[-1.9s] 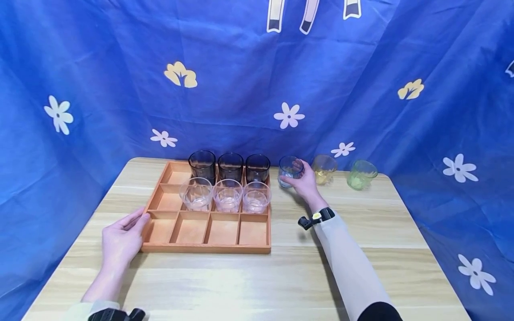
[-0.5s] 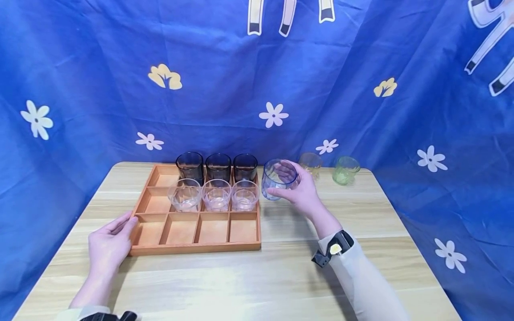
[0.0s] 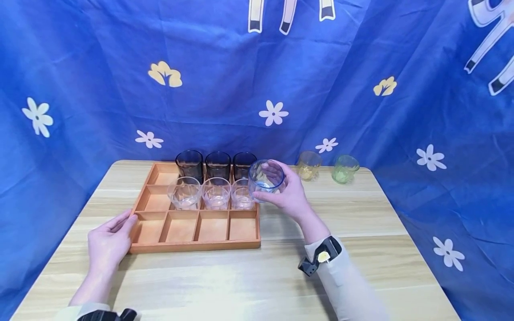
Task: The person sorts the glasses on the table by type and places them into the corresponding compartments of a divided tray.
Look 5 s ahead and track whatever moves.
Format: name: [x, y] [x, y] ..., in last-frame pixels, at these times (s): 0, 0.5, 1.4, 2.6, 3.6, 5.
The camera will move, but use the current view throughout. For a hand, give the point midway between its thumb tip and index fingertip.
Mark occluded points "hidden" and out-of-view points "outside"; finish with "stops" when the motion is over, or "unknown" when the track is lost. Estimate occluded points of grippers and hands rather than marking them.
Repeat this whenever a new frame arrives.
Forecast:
blue-tinted glass: [266, 180] [235, 186] [192, 202] [177, 222] stops
right hand: [247, 179] [214, 187] [173, 201] [158, 222] [170, 221] [256, 199]

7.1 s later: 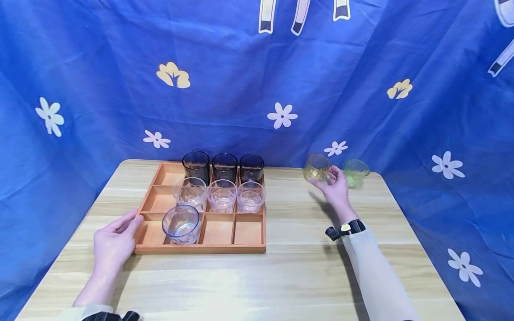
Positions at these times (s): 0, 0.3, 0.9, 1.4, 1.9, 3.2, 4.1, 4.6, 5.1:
yellow-tinted glass: [316, 169] [316, 169] [315, 169] [315, 171] [308, 175] [267, 193] [222, 215] [218, 221] [218, 223]
right hand: [309, 173] [309, 168] [304, 165] [301, 166] [295, 171] [249, 193] [205, 214] [201, 221] [201, 224]

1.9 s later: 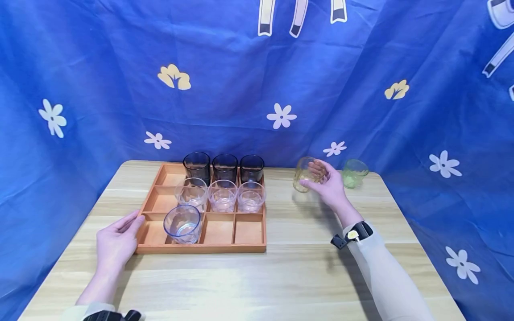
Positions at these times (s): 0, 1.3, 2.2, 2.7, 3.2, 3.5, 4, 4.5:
yellow-tinted glass: [308, 175] [267, 192] [223, 214] [220, 220] [219, 223] stops
right hand: [295, 171] [250, 192] [206, 213] [202, 220] [202, 223] [202, 224] [211, 222] [227, 220]

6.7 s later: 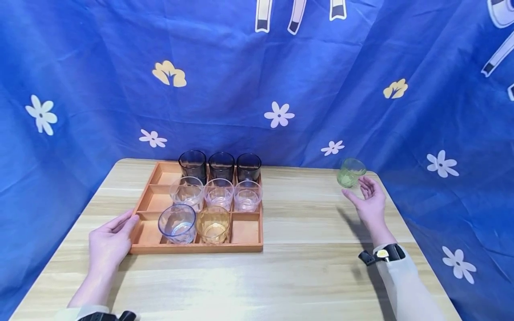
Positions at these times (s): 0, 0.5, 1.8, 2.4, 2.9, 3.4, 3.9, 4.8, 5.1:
green-tinted glass: [350, 173] [350, 173] [344, 174] [332, 175] [319, 181] [300, 191] [279, 201] [251, 221] [247, 224]
right hand: [341, 184] [348, 173] [335, 166] [320, 169] [305, 175] [284, 187] [262, 200] [234, 219] [231, 224]

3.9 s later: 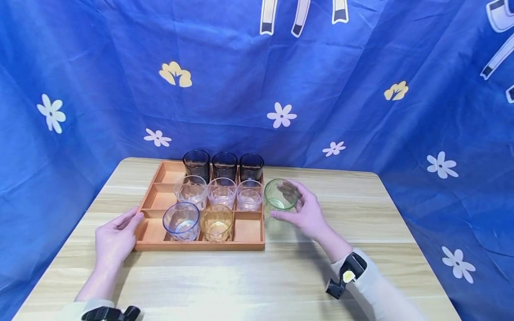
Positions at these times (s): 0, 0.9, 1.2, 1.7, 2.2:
green-tinted glass: [281, 198] [255, 217] [251, 221] stops
right hand: [265, 198] [237, 217] [233, 221] stops

